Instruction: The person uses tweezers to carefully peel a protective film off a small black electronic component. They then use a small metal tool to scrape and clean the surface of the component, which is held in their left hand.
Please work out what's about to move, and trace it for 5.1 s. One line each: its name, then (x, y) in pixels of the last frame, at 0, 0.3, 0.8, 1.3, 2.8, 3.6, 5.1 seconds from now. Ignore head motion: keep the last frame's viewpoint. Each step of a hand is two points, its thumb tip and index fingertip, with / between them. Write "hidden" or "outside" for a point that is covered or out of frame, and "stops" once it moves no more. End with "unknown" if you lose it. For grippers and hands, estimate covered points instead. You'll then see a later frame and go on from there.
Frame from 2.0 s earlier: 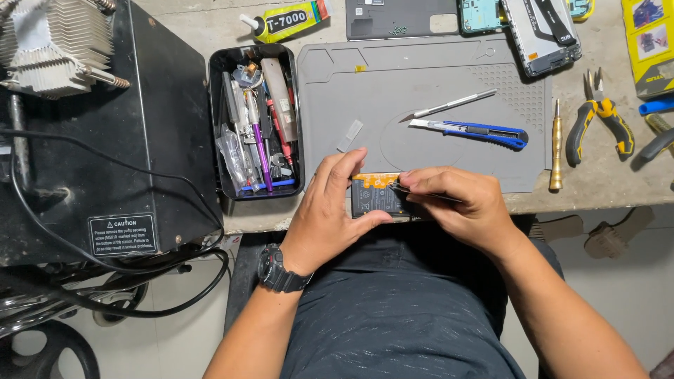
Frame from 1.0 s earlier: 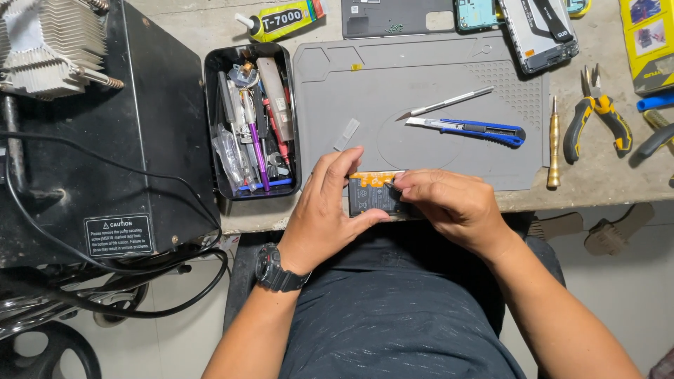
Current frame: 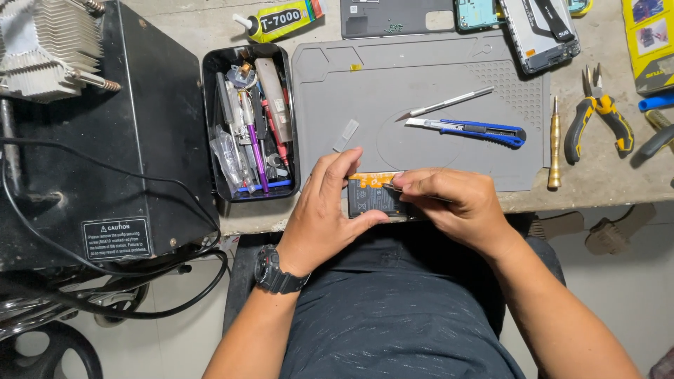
metal tweezers: (421, 194) (419, 195) (419, 195) (416, 197) (409, 198) (405, 197) (396, 201)
right hand: (403, 191)/(402, 196) (402, 192)/(400, 199) (402, 189)/(402, 197) (400, 191)/(396, 198) (393, 195)/(388, 205) (390, 193)/(391, 203) (383, 201)/(383, 206)

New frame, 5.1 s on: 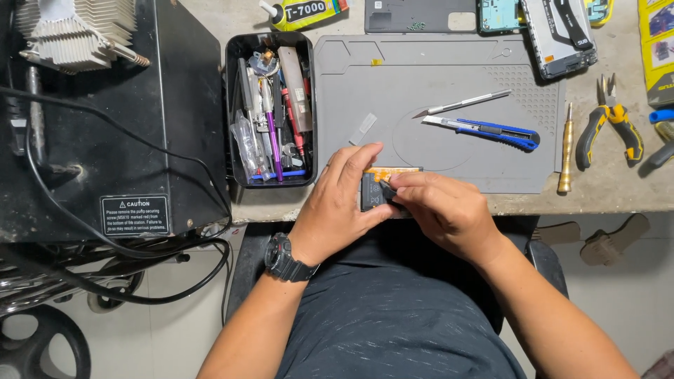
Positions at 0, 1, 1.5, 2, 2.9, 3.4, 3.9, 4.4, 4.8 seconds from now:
left hand: (393, 212)/(378, 144) (393, 212)/(379, 142) (398, 212)/(380, 143) (395, 211)/(379, 143) (375, 179)/(379, 178) (375, 172)/(374, 175) stops
right hand: (399, 195)/(399, 199) (399, 192)/(395, 201) (402, 186)/(399, 194) (396, 189)/(395, 198) (403, 184)/(402, 196) (408, 195)/(410, 201) (408, 195)/(406, 205) (409, 189)/(409, 195) (410, 185)/(408, 192)

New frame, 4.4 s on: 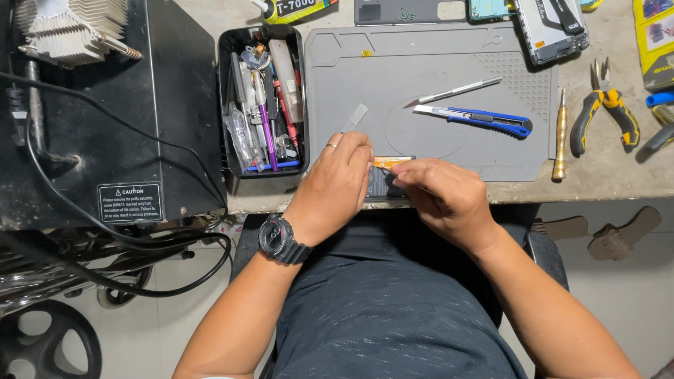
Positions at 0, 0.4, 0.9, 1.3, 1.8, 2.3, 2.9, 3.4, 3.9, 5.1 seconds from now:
metal tweezers: (413, 184) (415, 181) (417, 178) (418, 177) (444, 171) (430, 183) (433, 175) (433, 168) (434, 164) (439, 181)
right hand: (399, 176)/(399, 182) (400, 172)/(398, 179) (401, 170)/(400, 176) (400, 170)/(400, 175) (419, 167)/(429, 164) (408, 177)/(410, 180) (414, 170)/(416, 171) (412, 165)/(418, 166) (413, 163)/(420, 163) (414, 172)/(417, 172)

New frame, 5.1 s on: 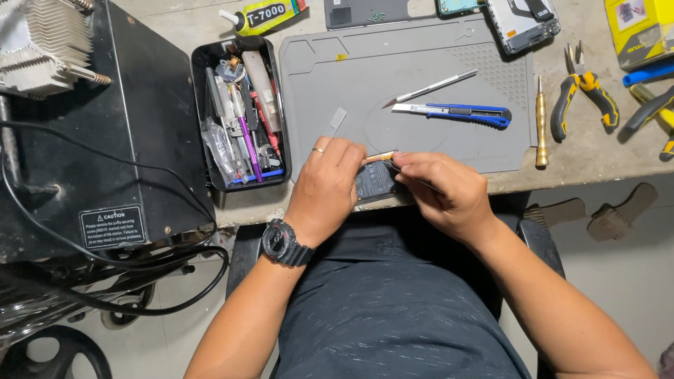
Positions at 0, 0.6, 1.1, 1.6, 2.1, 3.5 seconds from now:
left hand: (357, 156)/(361, 161) (357, 153)/(361, 158) (358, 153)/(360, 158) (375, 171)/(369, 147) (369, 157)/(374, 161) (376, 153)/(369, 163)

